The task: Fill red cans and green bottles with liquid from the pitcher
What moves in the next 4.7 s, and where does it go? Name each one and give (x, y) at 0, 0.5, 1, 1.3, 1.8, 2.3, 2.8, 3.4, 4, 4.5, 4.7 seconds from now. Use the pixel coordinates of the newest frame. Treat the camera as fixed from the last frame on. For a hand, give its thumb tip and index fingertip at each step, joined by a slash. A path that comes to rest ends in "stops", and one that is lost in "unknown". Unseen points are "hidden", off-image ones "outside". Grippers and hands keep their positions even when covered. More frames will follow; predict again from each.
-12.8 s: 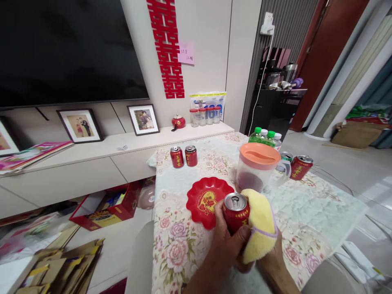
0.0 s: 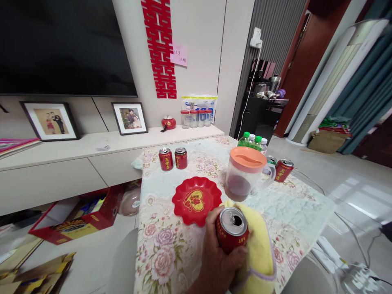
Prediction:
red drink can: (232, 229) (221, 227) (218, 221) (224, 221) (225, 196) (222, 206) (230, 213) (229, 212) (220, 204) (226, 209) (226, 209)
yellow cloth with purple trim: hidden hidden (241, 254) (247, 245) (246, 212) (241, 214) (251, 220) (248, 216) (237, 219) (249, 215) (249, 215)
left hand: (244, 247)/(222, 210) (234, 247)/(203, 209) (231, 237)/(205, 203) (238, 235)/(215, 202) (240, 208)/(219, 181) (241, 219)/(219, 188) (251, 233)/(229, 193) (245, 228)/(220, 193) (229, 211)/(212, 189) (242, 220)/(219, 192) (241, 220)/(219, 191)

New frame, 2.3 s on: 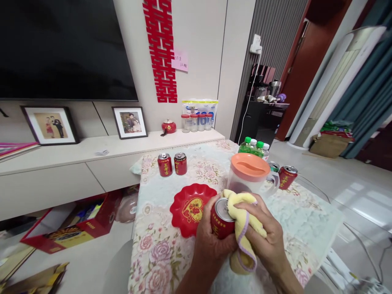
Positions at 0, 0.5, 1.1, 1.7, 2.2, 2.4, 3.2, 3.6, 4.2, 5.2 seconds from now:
red drink can: (223, 218) (232, 227) (231, 225) (221, 216) (227, 222) (227, 222) (246, 243) (249, 247) (234, 226) (218, 213)
yellow cloth with purple trim: (244, 230) (255, 237) (251, 231) (239, 233) (253, 232) (253, 232) (270, 244) (273, 248) (264, 248) (237, 234)
left hand: (244, 235)/(219, 198) (256, 252)/(231, 203) (249, 244)/(221, 203) (230, 224)/(212, 199) (245, 235)/(220, 202) (244, 235)/(219, 201) (263, 280)/(247, 223) (267, 282)/(249, 228) (252, 247)/(232, 204) (214, 210)/(209, 194)
right hand: (239, 218)/(234, 208) (248, 223)/(246, 223) (251, 207)/(248, 205) (237, 209)/(232, 208) (250, 221)/(246, 217) (249, 223)/(243, 220) (254, 224)/(248, 220) (255, 225)/(251, 225) (253, 217)/(251, 216) (237, 215)/(235, 215)

